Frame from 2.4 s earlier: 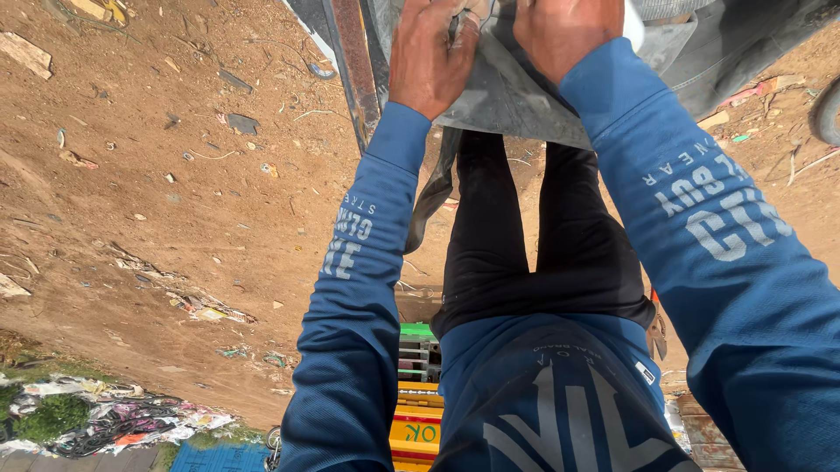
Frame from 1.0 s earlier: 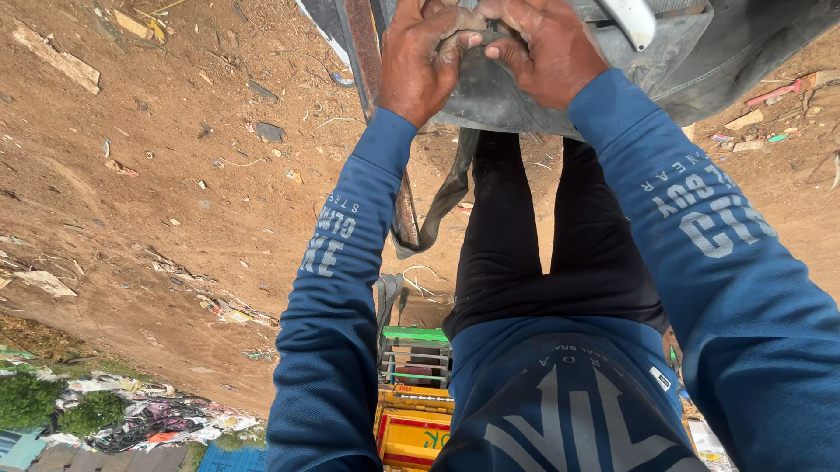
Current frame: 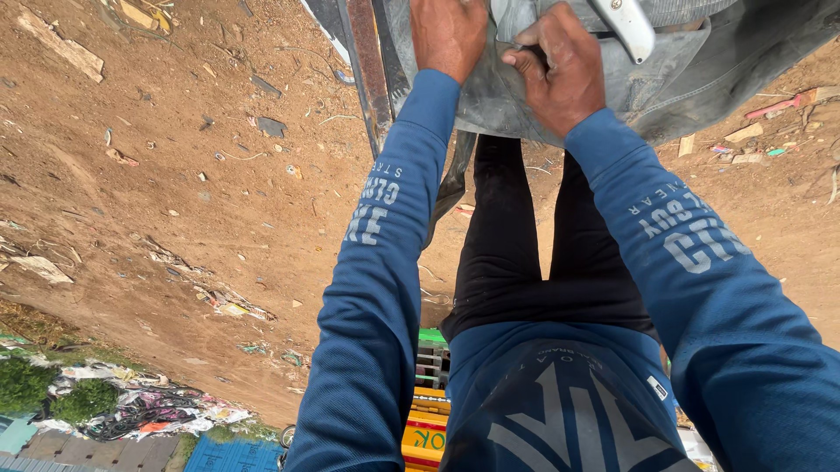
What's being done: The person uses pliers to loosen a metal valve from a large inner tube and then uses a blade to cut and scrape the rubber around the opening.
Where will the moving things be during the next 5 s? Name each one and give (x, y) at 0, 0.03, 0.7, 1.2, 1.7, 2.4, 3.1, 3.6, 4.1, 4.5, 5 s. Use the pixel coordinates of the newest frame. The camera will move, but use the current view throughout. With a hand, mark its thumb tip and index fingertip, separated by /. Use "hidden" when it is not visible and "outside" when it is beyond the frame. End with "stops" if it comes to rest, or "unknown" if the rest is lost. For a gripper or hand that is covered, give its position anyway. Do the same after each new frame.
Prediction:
silver utility knife: (626, 24) (626, 24) (626, 24) (626, 24) (598, 73) (568, 126) (672, 38) (544, 74) (541, 4) (552, 32) (522, 5)
smaller grey inner tube section: (577, 79) (577, 79) (547, 77) (538, 79) (565, 67) (530, 55) (588, 51) (636, 16) (621, 10) (632, 3) (626, 19)
metal valve with round rubber base: (509, 45) (511, 40) (492, 40) (520, 34) (502, 24) (450, 45) (491, 5) outside stops
left hand: outside outside (453, 14)/outside outside outside outside/(369, 4) outside (493, 14)/outside (477, 37)/(446, 24) (523, 45)/outside (501, 50)/outside
right hand: (502, 53)/(524, 46) (506, 47)/(526, 38) (501, 30)/(525, 2) (521, 16)/(533, 31) (557, 30)/outside (536, 143)/(560, 100) (641, 64)/(687, 39) (537, 94)/(551, 67) (550, 34)/(536, 3) (554, 51)/(577, 35) (521, 20)/(548, 1)

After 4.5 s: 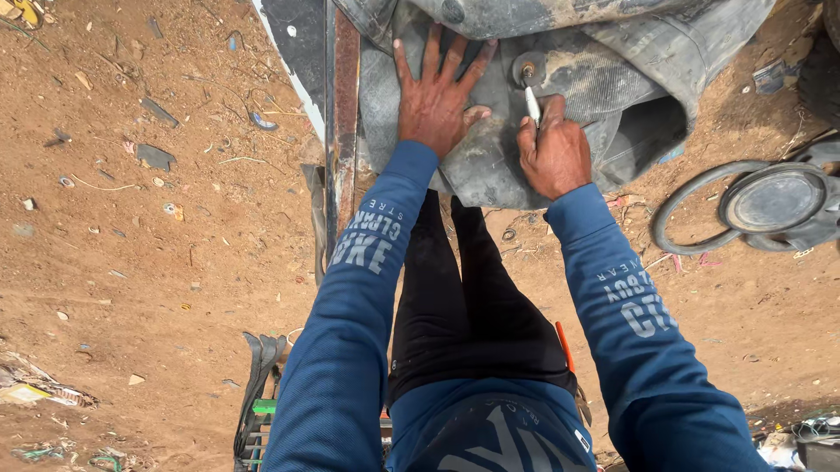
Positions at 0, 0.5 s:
silver utility knife: (532, 105) (504, 82)
left hand: (491, 113)/(493, 42) (471, 114)/(481, 37)
right hand: (525, 120)/(540, 112) (497, 93)/(516, 85)

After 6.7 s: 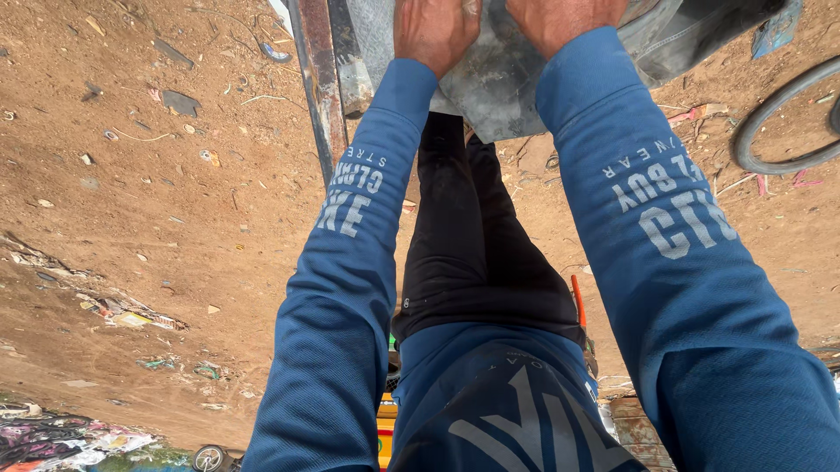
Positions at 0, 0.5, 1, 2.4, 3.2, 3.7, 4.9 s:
silver utility knife: hidden hidden (550, 22) (550, 22) (375, 176) (422, 174) (596, 245)
smaller grey inner tube section: hidden hidden (562, 55) (568, 18) (502, 27) (540, 76) outside

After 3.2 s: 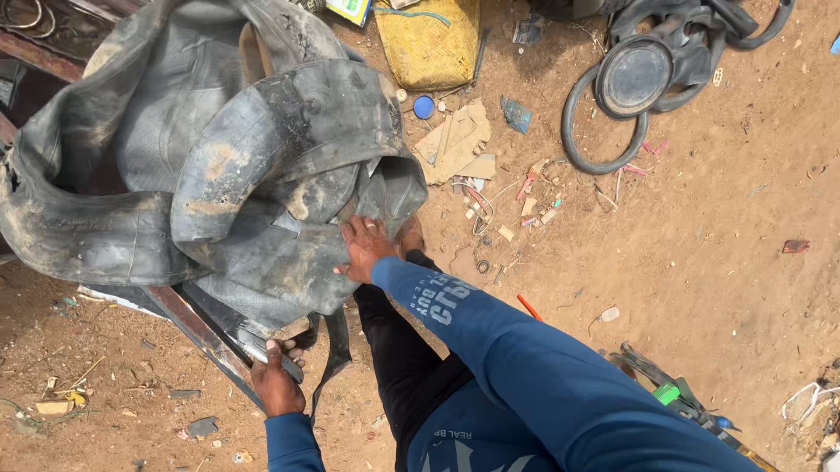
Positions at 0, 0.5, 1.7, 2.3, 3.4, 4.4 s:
silver utility knife: (272, 358) (305, 337) (383, 309) (423, 299) (438, 318) (413, 296)
smaller grey inner tube section: (335, 223) (369, 231) (450, 122) stops
large dirt-stained inner tube: (177, 151) (177, 151) (177, 151) (177, 151) (221, 200) (225, 188)
left hand: (272, 344)/(279, 342) (301, 322)/(307, 319) (368, 308)/(370, 283) (287, 286)/(274, 284) (307, 245)/(324, 215) (277, 240)/(271, 204)
right hand: (337, 266)/(344, 226) (455, 207)/(442, 204) (382, 318)/(376, 282) (429, 314)/(422, 298) (436, 312)/(439, 310) (416, 297)/(418, 295)

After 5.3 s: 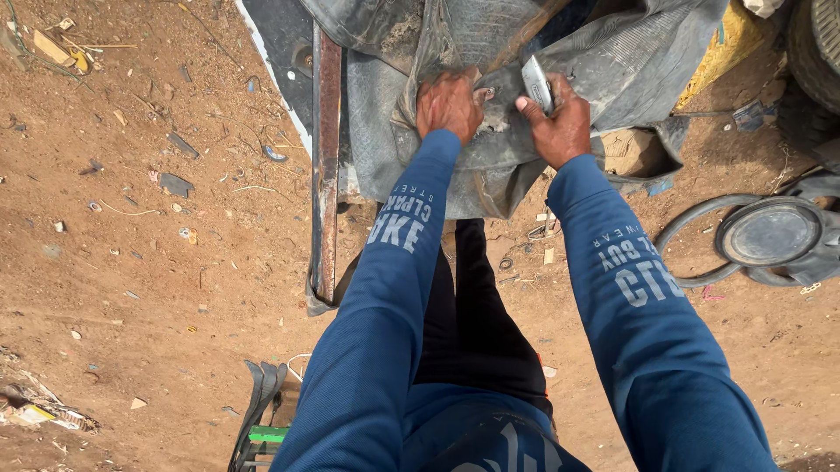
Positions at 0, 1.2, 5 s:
silver utility knife: (537, 85) (518, 84) hidden
right hand: (519, 100)/(535, 83) (511, 97)/(535, 89) (486, 124)/(503, 119)

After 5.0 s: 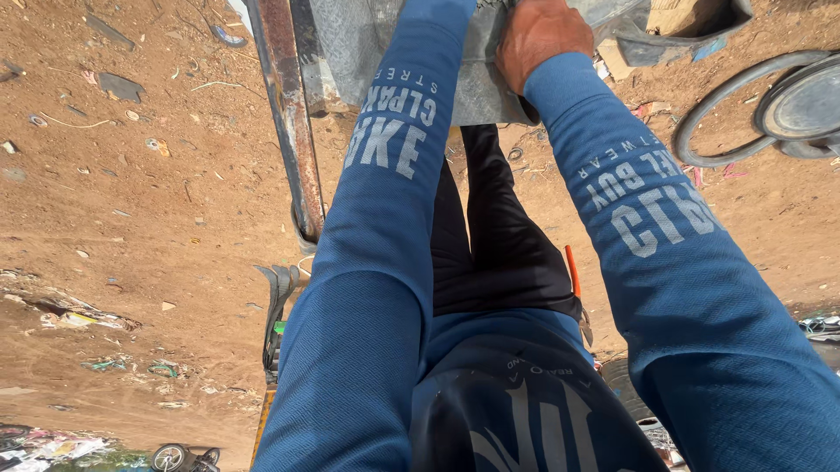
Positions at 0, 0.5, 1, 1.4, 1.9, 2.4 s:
right hand: (510, 30)/(533, 19) outside/(536, 0) (531, 18)/(546, 14) (558, 10)/outside outside (555, 7)/(550, 27)

